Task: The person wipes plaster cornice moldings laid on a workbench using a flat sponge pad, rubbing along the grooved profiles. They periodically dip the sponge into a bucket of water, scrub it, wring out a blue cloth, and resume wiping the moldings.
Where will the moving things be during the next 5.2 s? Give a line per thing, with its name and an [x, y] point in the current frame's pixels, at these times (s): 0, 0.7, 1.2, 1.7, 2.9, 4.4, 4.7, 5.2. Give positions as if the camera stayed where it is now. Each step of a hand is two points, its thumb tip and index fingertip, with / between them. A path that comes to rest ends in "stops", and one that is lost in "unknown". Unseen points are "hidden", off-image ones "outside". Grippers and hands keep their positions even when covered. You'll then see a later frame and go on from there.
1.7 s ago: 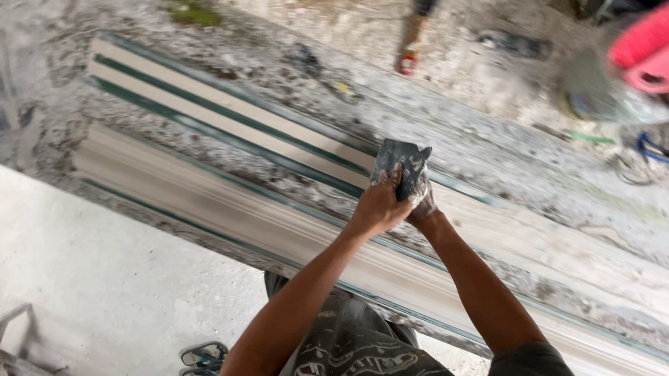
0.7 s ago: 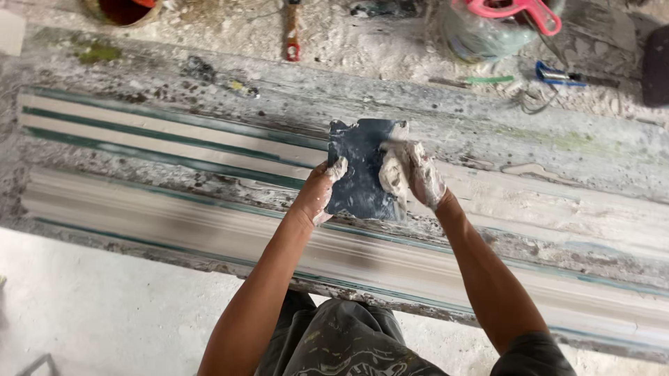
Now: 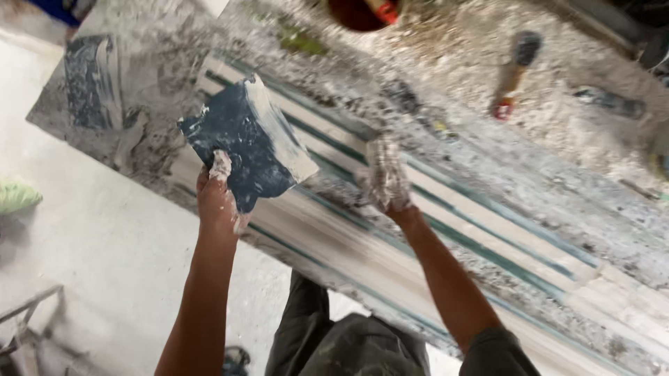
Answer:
dark notched scraper plate: [247, 144] [170, 111] [260, 85] [323, 113] outside outside outside outside
left hand: [222, 155]/[228, 144] [167, 137]/[170, 153] [271, 112]/[260, 88] [326, 140]/[321, 108] outside outside outside outside
right hand: [365, 175]/[371, 146] [253, 136]/[268, 94] [229, 99]/[236, 60] [321, 84]/[296, 84] outside outside outside outside

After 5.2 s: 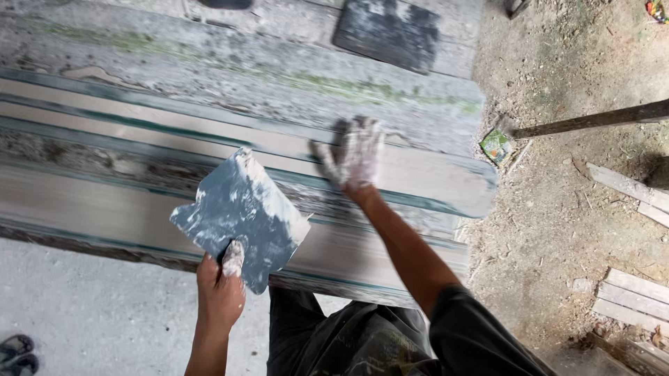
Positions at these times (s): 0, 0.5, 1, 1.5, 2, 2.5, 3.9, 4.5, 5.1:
dark notched scraper plate: [243, 217] [81, 120] [131, 95] [356, 144] [531, 217] [412, 215] outside outside [178, 114]
left hand: [237, 250]/[243, 244] [96, 157]/[96, 145] [142, 112]/[149, 123] [374, 153]/[359, 159] [539, 242]/[528, 232] [408, 225]/[405, 240] outside outside [180, 125]/[191, 133]
right hand: [313, 159]/[354, 125] [127, 138]/[117, 109] [135, 131]/[119, 99] [340, 153]/[334, 143] [520, 225]/[516, 224] [524, 155]/[496, 157] outside outside [182, 135]/[186, 125]

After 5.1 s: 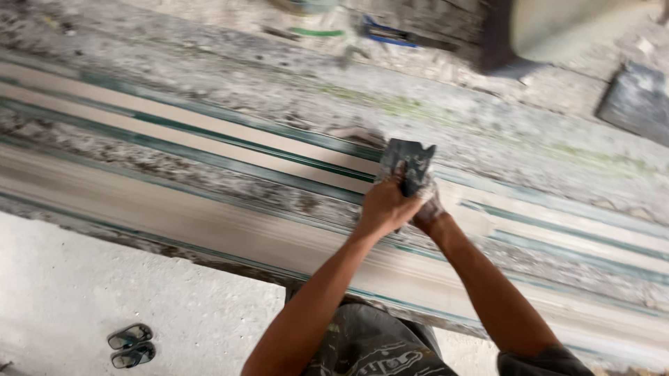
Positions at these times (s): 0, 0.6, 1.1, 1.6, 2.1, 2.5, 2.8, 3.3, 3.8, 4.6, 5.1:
dark notched scraper plate: [408, 167] [592, 238] [395, 216] [189, 219] [106, 229] outside outside outside outside [81, 60] [259, 114]
left hand: [426, 185]/[407, 183] [585, 266]/[574, 259] [383, 249]/[384, 233] [176, 233]/[188, 222] [85, 251]/[91, 232] outside outside outside outside [81, 81]/[88, 57] [259, 134]/[261, 134]
right hand: [391, 182]/[389, 169] [593, 242]/[582, 222] [514, 148]/[500, 149] [339, 154]/[333, 159] [238, 128]/[242, 125] outside/[4, 90] outside outside outside [96, 92]/[84, 66] [257, 142]/[243, 114]

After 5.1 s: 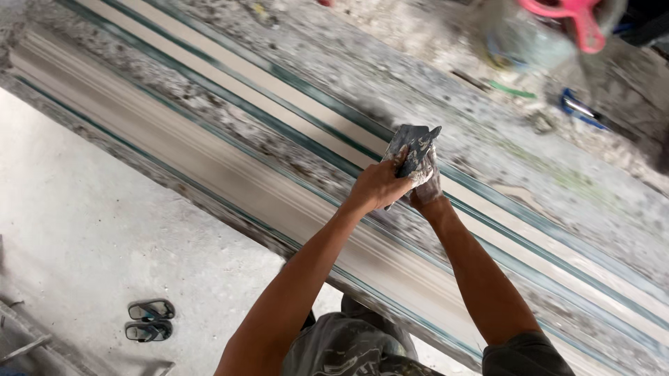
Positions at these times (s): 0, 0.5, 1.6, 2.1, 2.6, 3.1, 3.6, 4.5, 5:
dark notched scraper plate: [415, 153] [566, 237] outside outside outside outside outside [47, 341] outside
left hand: [418, 174]/[400, 169] [567, 262]/[536, 258] outside outside outside outside outside [11, 364]/[31, 322] outside
right hand: [391, 174]/[389, 145] [537, 245]/[537, 225] outside outside outside outside/[663, 371] [596, 364]/[534, 350] [91, 232]/[81, 240] outside/[4, 71]

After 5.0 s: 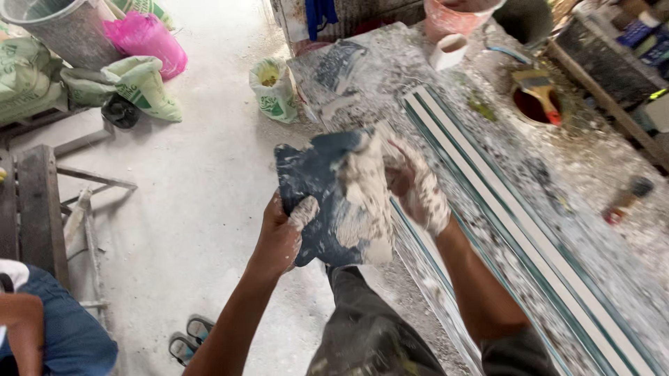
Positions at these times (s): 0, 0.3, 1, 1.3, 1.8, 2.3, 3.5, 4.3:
dark notched scraper plate: [334, 198] [277, 93] outside [134, 5] [195, 25] [256, 33] [326, 96] [330, 95]
small plaster-covered putty knife: [337, 107] [337, 107] [337, 107] [337, 107] [337, 107] [337, 107] [315, 120] [251, 39]
left hand: [306, 199]/[309, 185] [259, 110]/[264, 100] [129, 7]/[131, 4] [138, 31]/[141, 31] [196, 43]/[199, 45] [251, 42]/[255, 47] [328, 102]/[324, 110] [265, 70]/[270, 80]
right hand: [409, 157]/[387, 166] [338, 76]/[311, 87] [244, 49]/[242, 55] [252, 29]/[255, 32] [287, 90]/[289, 93] [299, 102]/[302, 104] [310, 147]/[314, 163] [267, 66]/[281, 70]

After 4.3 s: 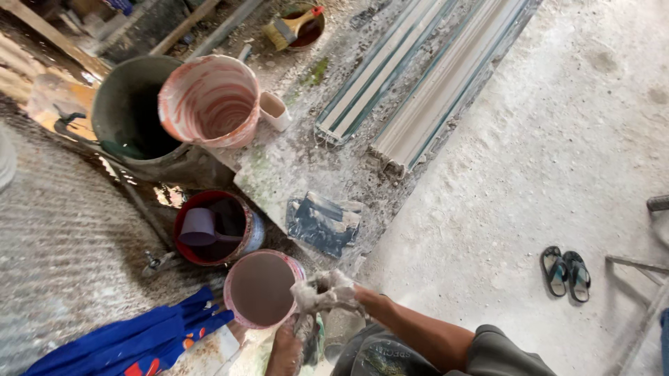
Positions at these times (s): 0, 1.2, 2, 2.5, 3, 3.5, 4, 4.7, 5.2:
small plaster-covered putty knife: [316, 324] [295, 342] [264, 287] [261, 281] [262, 283] [262, 279] hidden hidden hidden
left hand: [307, 321]/[312, 313] [292, 341]/[295, 321] [259, 278]/[257, 276] [255, 273]/[255, 272] [248, 266]/[250, 268] [251, 267]/[254, 271] [251, 262]/[259, 262] [263, 263]/[268, 263] [248, 261]/[254, 259]
right hand: [314, 310]/[306, 295] [280, 299]/[278, 300] [253, 270]/[253, 272] [245, 266]/[245, 268] [248, 264]/[248, 266] [246, 266]/[247, 270] [247, 268]/[248, 272] [256, 284]/[258, 289] [247, 283]/[250, 285]

